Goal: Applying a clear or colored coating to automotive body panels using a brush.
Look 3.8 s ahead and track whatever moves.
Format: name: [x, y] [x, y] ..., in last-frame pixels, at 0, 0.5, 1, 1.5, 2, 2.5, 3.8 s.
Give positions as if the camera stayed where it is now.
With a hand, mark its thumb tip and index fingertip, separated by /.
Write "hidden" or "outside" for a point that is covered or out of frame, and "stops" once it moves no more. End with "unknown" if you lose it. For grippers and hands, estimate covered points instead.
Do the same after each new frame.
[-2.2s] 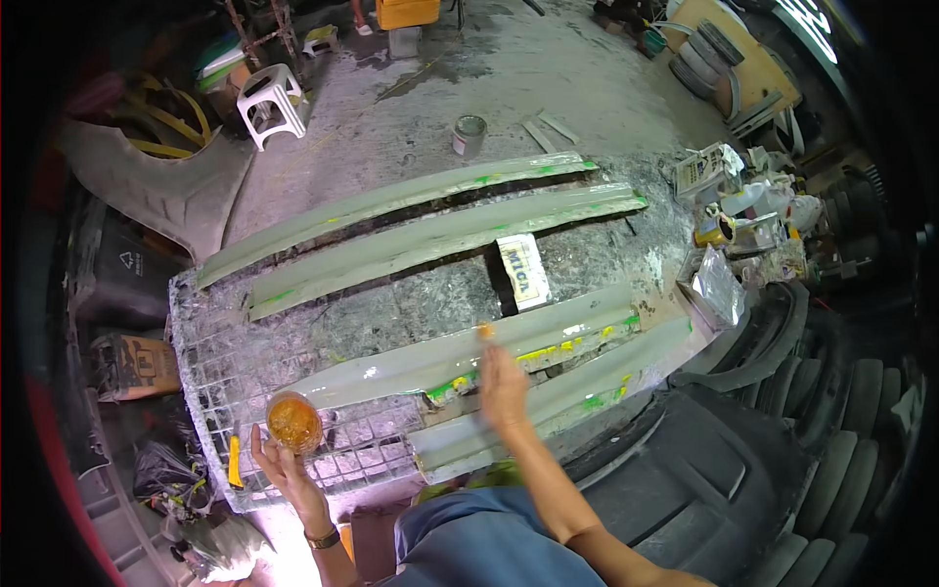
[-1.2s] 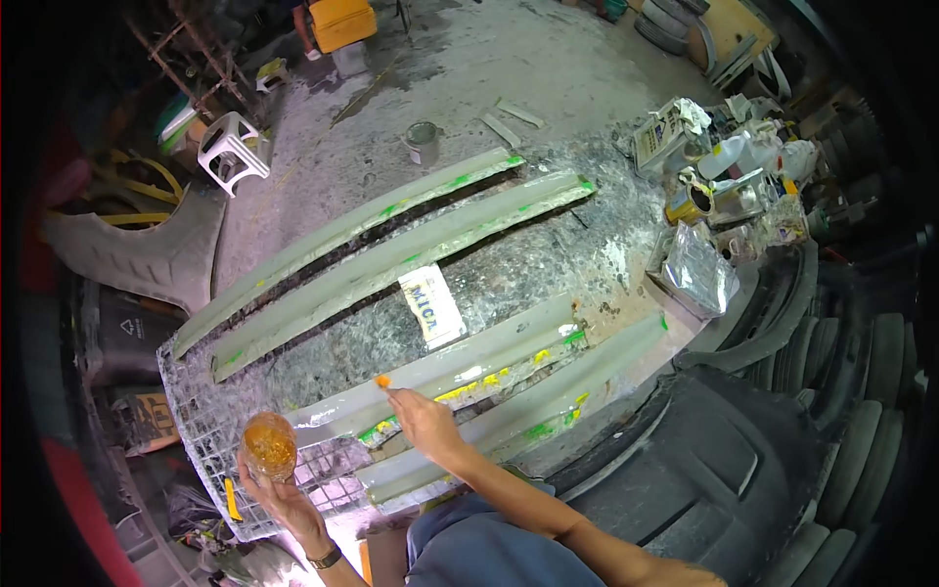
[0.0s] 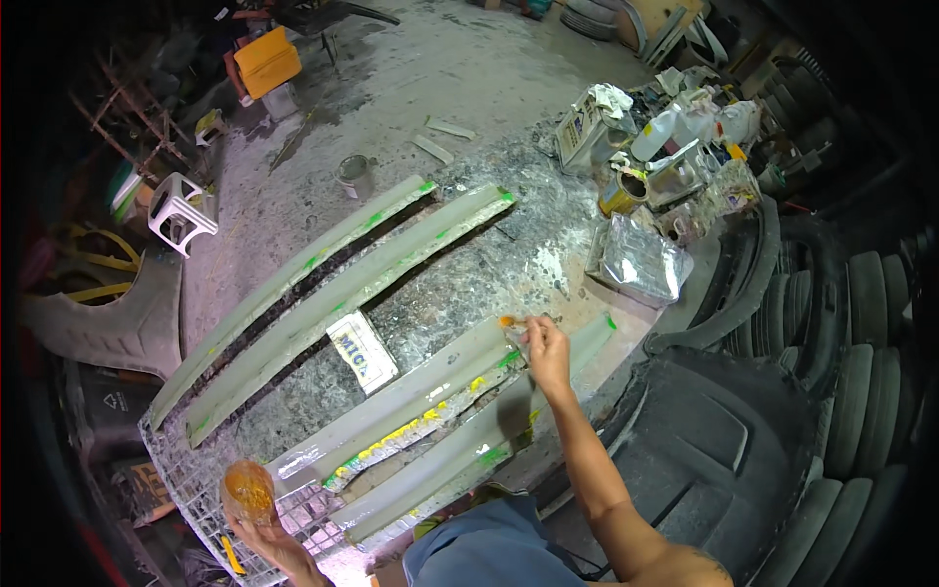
clear plastic cup of amber coating: [248, 493] [235, 533] [206, 553] [207, 566] [212, 573] [198, 557] [226, 523]
small paintbrush with orange bristles: [518, 323] [389, 412] [281, 485] [287, 471] [290, 471] [232, 513] [308, 504]
left hand: [238, 524]/[225, 504] [233, 562]/[220, 543] [201, 575]/[193, 553] outside/[194, 564] outside/[200, 572] [194, 571]/[182, 550] [216, 537]/[204, 513]
right hand: [524, 328]/[519, 328] [391, 426]/[397, 427] [294, 493]/[298, 489] [289, 478]/[294, 475] [295, 487]/[298, 479] [238, 523]/[240, 521] [312, 521]/[308, 515]

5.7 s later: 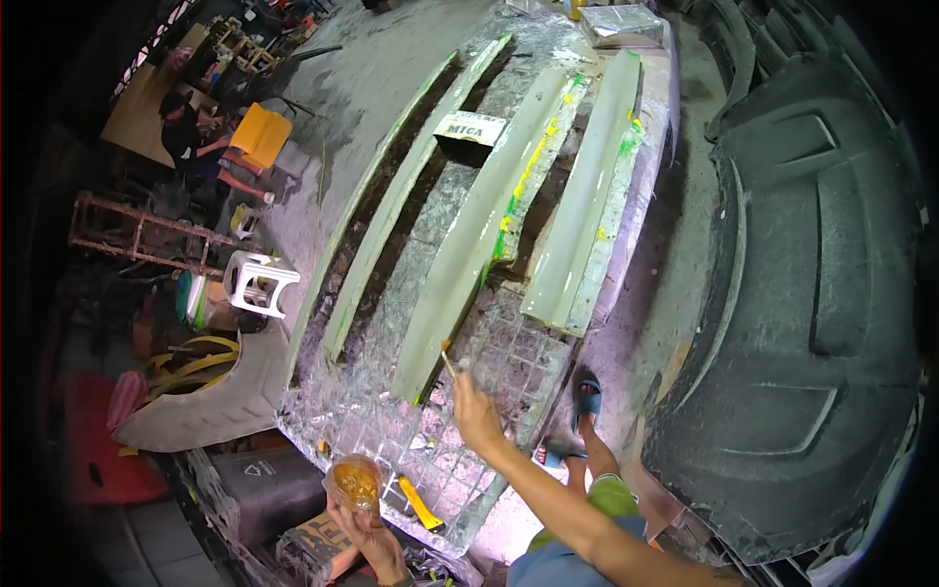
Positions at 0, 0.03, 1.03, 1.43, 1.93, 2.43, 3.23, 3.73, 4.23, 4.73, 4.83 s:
clear plastic cup of amber coating: [355, 483] [356, 485] [356, 502] [351, 505] [353, 506] [361, 498] [412, 440] [383, 453] [371, 480] [357, 453] [359, 450]
small paintbrush with orange bristles: [449, 361] [445, 368] [434, 391] [435, 423] [436, 404] [442, 401] [442, 430] [441, 410] [463, 359] [447, 392] [454, 376]
left hand: [340, 509]/[332, 489] [340, 510]/[333, 490] [341, 528]/[333, 509] [336, 533]/[331, 512] [338, 536]/[332, 515] [346, 526]/[338, 505] [415, 460]/[378, 448] [372, 474]/[355, 463] [360, 502]/[343, 488] [345, 478]/[332, 464] [347, 474]/[334, 459]
right hand: [456, 383]/[463, 382] [452, 391]/[460, 390] [436, 419]/[444, 417] [455, 423]/[458, 420] [444, 417]/[448, 415] [454, 401]/[454, 404] [458, 425]/[462, 427] [453, 419]/[455, 413] [476, 359]/[475, 355] [467, 400]/[464, 392] [476, 378]/[473, 373]

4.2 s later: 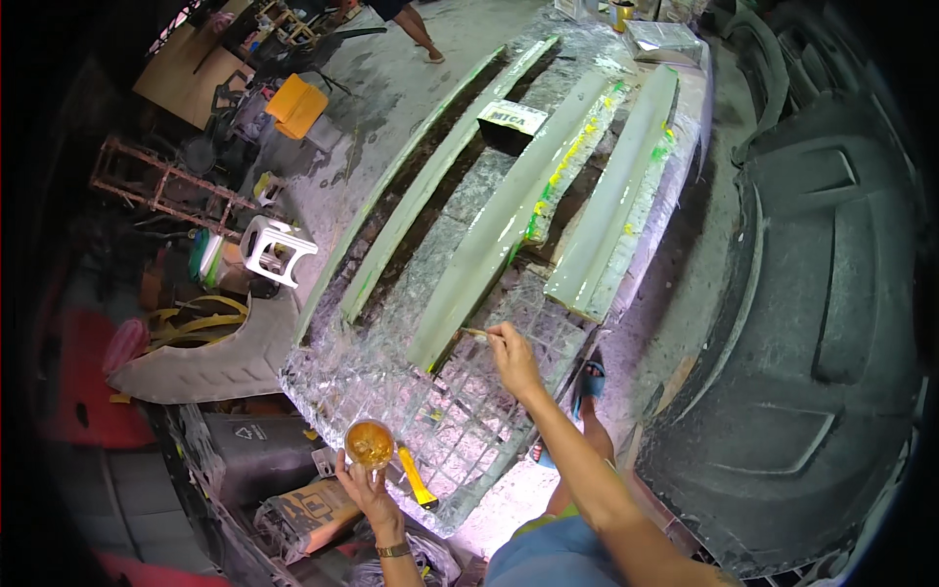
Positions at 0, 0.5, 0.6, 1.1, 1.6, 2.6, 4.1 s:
clear plastic cup of amber coating: [370, 445] [360, 414] [364, 411] [363, 397] [367, 399] [374, 405] [371, 444]
small paintbrush with orange bristles: [478, 333] [458, 364] [468, 349] [501, 288] [482, 323] [532, 236] [507, 224]
left hand: [356, 465]/[340, 451] [345, 437]/[334, 423] [349, 433]/[336, 418] [345, 421]/[336, 402] unknown
right hand: [491, 334]/[491, 331] [478, 375]/[475, 366] [490, 353]/[487, 349] [516, 315]/[515, 305] [498, 333]/[493, 329] [541, 253]/[540, 240] [518, 240]/[513, 228]

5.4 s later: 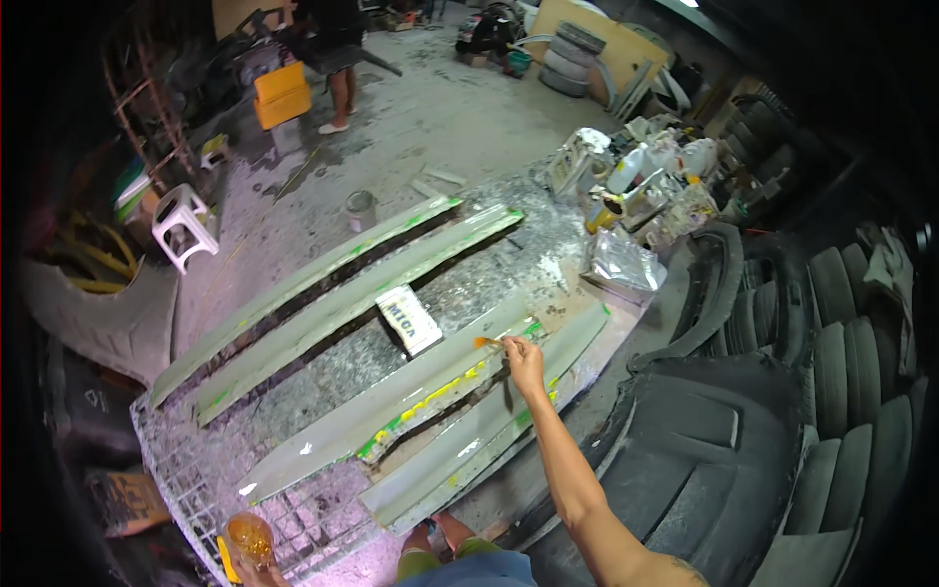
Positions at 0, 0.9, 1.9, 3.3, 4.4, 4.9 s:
clear plastic cup of amber coating: [249, 542] [245, 511] [315, 526] [387, 520] outside outside
small paintbrush with orange bristles: [493, 343] [429, 378] [487, 324] [421, 519] [430, 481] [382, 506]
left hand: [250, 568]/[242, 550] [256, 538]/[232, 525] [315, 552]/[292, 537] [412, 544]/[346, 543] outside outside
right hand: [508, 340]/[505, 339] [450, 372]/[448, 366] [502, 317]/[496, 322] [456, 521]/[441, 516] [428, 468]/[430, 466] [377, 497]/[380, 499]

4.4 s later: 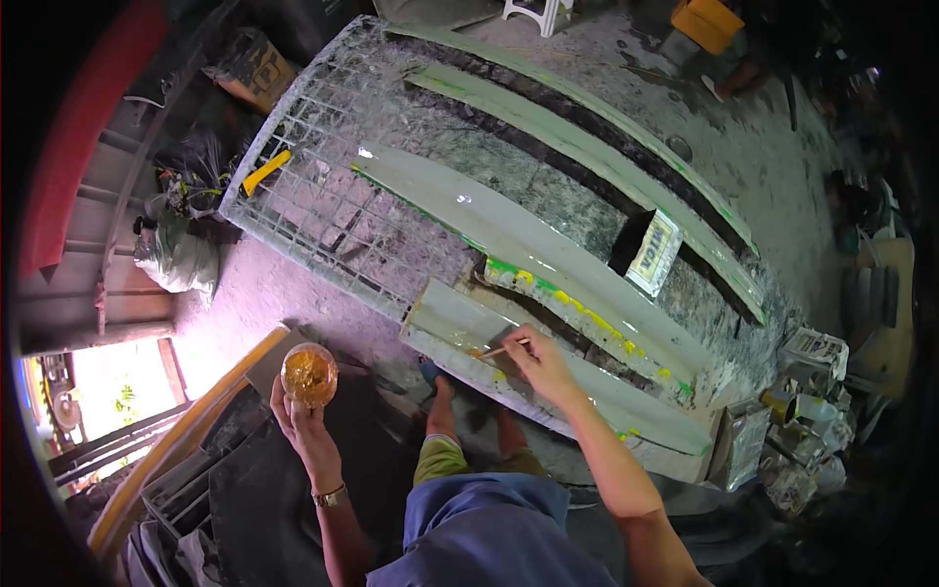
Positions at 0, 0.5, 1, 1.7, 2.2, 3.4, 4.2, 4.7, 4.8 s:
clear plastic cup of amber coating: [308, 376] [295, 379] [333, 373] [531, 389] [483, 354] [310, 367] [309, 378] [338, 372] [341, 371]
small paintbrush with orange bristles: [491, 352] [435, 310] [527, 365] [563, 411] [583, 395] [488, 342] [447, 294] [428, 288] [416, 273]
left hand: [294, 399]/[281, 376] [278, 401]/[269, 380] [313, 394]/[302, 367] [524, 419]/[489, 367] [473, 382]/[434, 342] [295, 389]/[280, 369] [297, 401]/[283, 382] [326, 397]/[308, 375] [327, 397]/[309, 375]
right hand: [507, 345]/[508, 345] [444, 301]/[442, 305] [538, 349]/[539, 353] [569, 419]/[571, 408] [600, 399]/[600, 395] [501, 353]/[499, 343] [469, 321]/[460, 313] [443, 297]/[439, 292] [441, 293]/[427, 285]

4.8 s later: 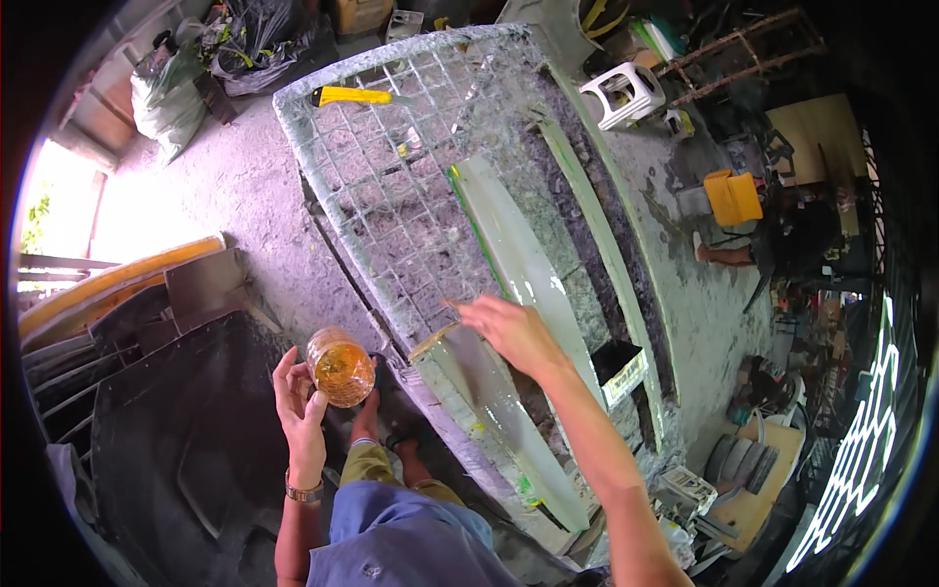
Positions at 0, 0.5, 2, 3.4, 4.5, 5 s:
clear plastic cup of amber coating: [340, 367] [326, 358] [314, 349] [515, 438] [512, 354] [520, 341]
small paintbrush with orange bristles: [456, 307] [462, 331] [471, 340] [536, 470] [556, 496] [553, 481]
left hand: [320, 392]/[293, 351] [310, 382]/[284, 343] [294, 373]/[275, 334] [497, 462]/[494, 407] [506, 363]/[505, 310] [517, 345]/[512, 293]
right hand: [473, 338]/[461, 323] [468, 348]/[467, 344] [483, 344]/[480, 345] [534, 479]/[540, 471] [550, 506]/[548, 500] [555, 494]/[546, 488]

